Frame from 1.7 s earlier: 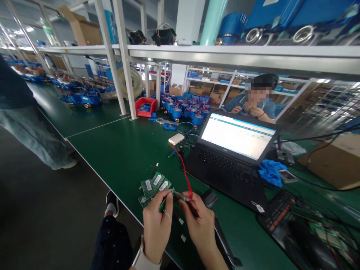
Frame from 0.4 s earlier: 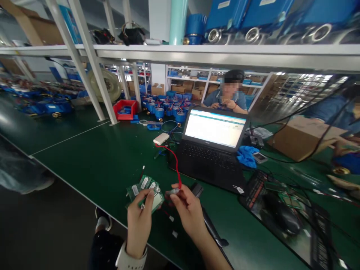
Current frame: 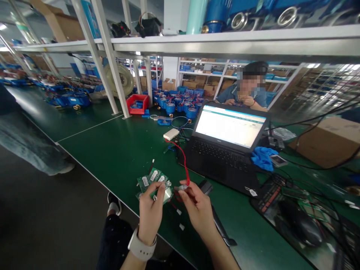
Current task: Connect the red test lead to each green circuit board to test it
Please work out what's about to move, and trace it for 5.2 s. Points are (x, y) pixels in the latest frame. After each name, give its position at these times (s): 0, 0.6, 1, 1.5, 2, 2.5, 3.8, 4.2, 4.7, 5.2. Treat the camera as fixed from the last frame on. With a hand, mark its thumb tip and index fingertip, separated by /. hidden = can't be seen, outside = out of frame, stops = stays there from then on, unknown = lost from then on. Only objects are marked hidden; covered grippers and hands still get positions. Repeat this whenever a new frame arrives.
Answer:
red test lead with probe: (186, 170) (183, 173) (183, 170) (183, 169) (187, 168) (185, 170) (183, 169) (186, 168) (192, 167) (193, 165)
green circuit board with LCD: (164, 194) (164, 193) (162, 193) (162, 193) (164, 193) (163, 194) (166, 194) (164, 193) (163, 197) (128, 168)
left hand: (164, 184)/(166, 188) (166, 186)/(168, 187) (166, 187)/(167, 187) (166, 187)/(167, 187) (163, 183)/(165, 186) (163, 183)/(165, 188) (166, 187)/(169, 187) (164, 184)/(167, 188) (153, 185)/(164, 187) (119, 158)/(129, 161)
right hand: (181, 191)/(179, 183) (180, 193)/(177, 186) (180, 192)/(177, 185) (179, 192)/(177, 185) (181, 191)/(180, 185) (180, 192)/(178, 185) (180, 193)/(177, 186) (182, 191)/(182, 184) (189, 187)/(189, 181) (190, 185)/(192, 182)

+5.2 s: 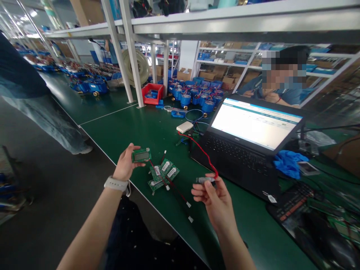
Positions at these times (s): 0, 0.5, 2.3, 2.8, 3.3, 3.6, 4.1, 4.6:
red test lead with probe: (209, 160) (204, 161) (214, 158) (207, 156) (207, 158) (206, 160) (202, 164) (199, 164)
green circuit board with LCD: (141, 155) (137, 153) (137, 153) (137, 153) (125, 151) (152, 175) (172, 185) (174, 186)
left hand: (135, 145)/(143, 149) (153, 156)/(156, 156) unknown
right hand: (206, 181)/(206, 177) (199, 182)/(199, 178) (212, 181)/(202, 174) (204, 180)/(202, 176) (203, 180)/(201, 175) (205, 183)/(202, 177) (197, 188)/(197, 182) (194, 190)/(191, 185)

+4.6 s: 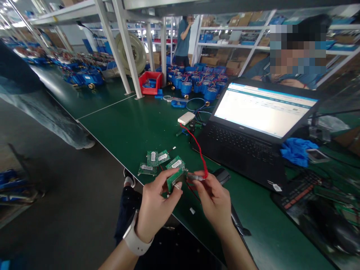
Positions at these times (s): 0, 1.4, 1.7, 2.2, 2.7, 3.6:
green circuit board with LCD: (175, 178) (175, 183) (172, 182) (174, 183) (179, 185) (177, 183)
left hand: (178, 184)/(178, 170) (183, 190)/(179, 172) (182, 190)/(173, 173) (183, 192)/(175, 174) (187, 190)/(182, 175) (187, 190)/(180, 174)

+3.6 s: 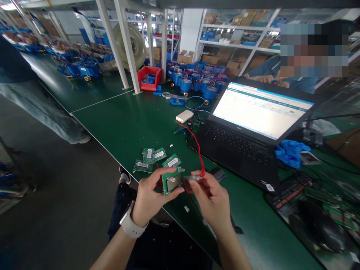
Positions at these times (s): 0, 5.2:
red test lead with probe: (200, 154) (193, 134)
green circuit board with LCD: (173, 181) (126, 134)
left hand: (182, 189)/(175, 172) (157, 169)/(150, 146)
right hand: (191, 182)/(191, 176) (174, 146)/(176, 157)

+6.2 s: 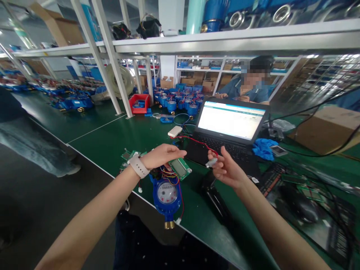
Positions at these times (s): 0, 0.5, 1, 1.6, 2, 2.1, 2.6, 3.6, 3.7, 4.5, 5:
red test lead with probe: (204, 145) (197, 153) (194, 156) (192, 157) (190, 156) (190, 156) (189, 157) (179, 160) (178, 159) (186, 160) (187, 158)
water meter's wired green LCD board: (180, 167) (171, 172) (173, 174) (174, 174) (171, 175) (171, 175) (170, 176) hidden hidden (168, 176) (168, 176)
left hand: (188, 152)/(183, 160) (172, 174)/(171, 164) (172, 178)/(164, 169) (173, 180)/(168, 169) (171, 181)/(168, 170) stops
right hand: (217, 145)/(209, 154) (198, 173)/(197, 165) (190, 177)/(191, 171) (187, 180)/(187, 173) (183, 178)/(183, 172) (183, 178)/(183, 171) (183, 179)/(183, 172) (179, 178)/(177, 172) (178, 178)/(177, 171) (184, 177)/(182, 172) (183, 178)/(182, 172)

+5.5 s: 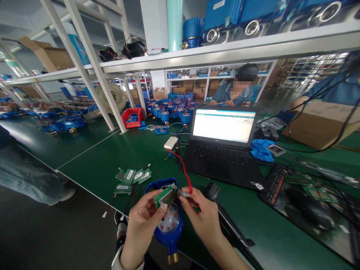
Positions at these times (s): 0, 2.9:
red test lead with probe: (185, 171) (196, 169)

